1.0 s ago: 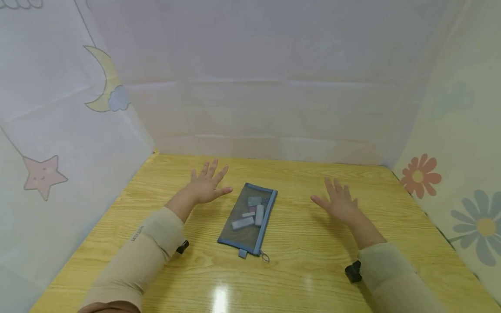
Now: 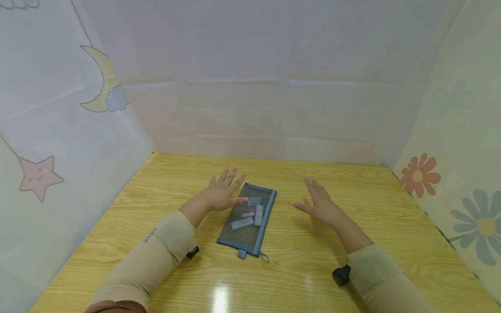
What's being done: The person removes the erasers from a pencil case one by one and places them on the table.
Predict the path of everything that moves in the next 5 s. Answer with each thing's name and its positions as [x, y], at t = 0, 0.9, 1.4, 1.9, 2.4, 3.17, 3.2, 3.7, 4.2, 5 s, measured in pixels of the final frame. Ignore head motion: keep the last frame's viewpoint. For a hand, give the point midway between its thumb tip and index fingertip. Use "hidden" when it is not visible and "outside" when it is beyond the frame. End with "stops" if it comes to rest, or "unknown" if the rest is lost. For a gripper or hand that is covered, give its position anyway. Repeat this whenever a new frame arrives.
left hand: [251, 187] [265, 204] [268, 210] [269, 216] unknown
right hand: [306, 191] [293, 199] [290, 203] [290, 208] [287, 210] [283, 225] [283, 226] [283, 240] stops

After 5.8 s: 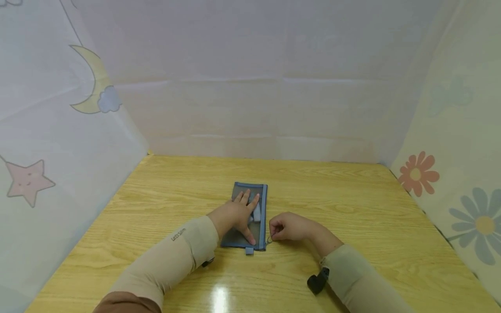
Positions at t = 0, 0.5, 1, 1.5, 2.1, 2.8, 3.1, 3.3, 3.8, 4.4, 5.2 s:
right hand: [278, 240] [277, 233] [277, 230] [279, 226] [280, 219] [281, 212] [281, 209] [280, 208] [280, 208] [280, 203] [281, 197]

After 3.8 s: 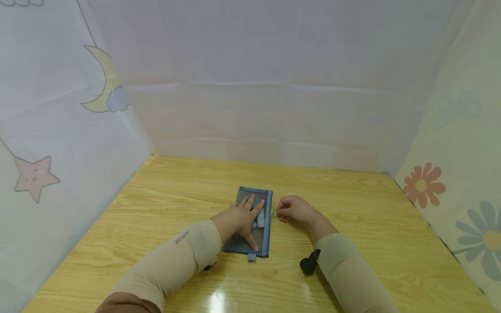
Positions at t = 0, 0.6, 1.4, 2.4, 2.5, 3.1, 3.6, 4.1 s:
right hand: [283, 214] [283, 208] [284, 202] [284, 197] [285, 197] [286, 195] [286, 194] [288, 191]

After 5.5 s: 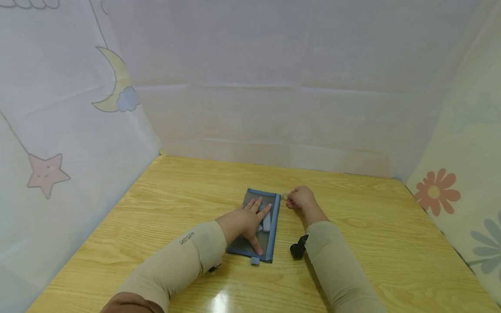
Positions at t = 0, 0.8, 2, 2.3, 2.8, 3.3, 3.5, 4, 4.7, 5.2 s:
right hand: [294, 197] [298, 201] [284, 215] [282, 217] [281, 217] [281, 215] stops

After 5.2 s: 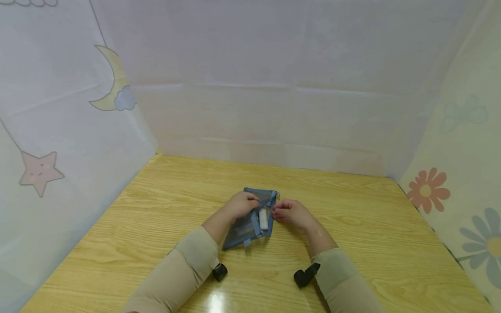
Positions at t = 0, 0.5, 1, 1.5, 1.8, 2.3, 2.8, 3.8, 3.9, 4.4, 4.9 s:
left hand: [264, 203] [264, 208] [264, 202] [261, 193] stops
right hand: [280, 211] [277, 214] [276, 218] [276, 220] [276, 220] [276, 220] [278, 218] [274, 222] [273, 220] [273, 213] [273, 216]

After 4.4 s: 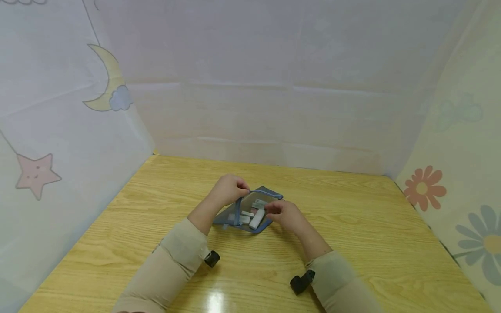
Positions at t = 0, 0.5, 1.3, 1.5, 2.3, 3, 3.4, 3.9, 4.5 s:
long white eraser: [258, 218] [258, 220] [258, 224] [259, 222] [272, 210] [298, 197] [301, 200] [303, 204] [302, 206]
right hand: [270, 213] [271, 216] [272, 225] [273, 224] [285, 212] [312, 200] [315, 201] [315, 204] [315, 207]

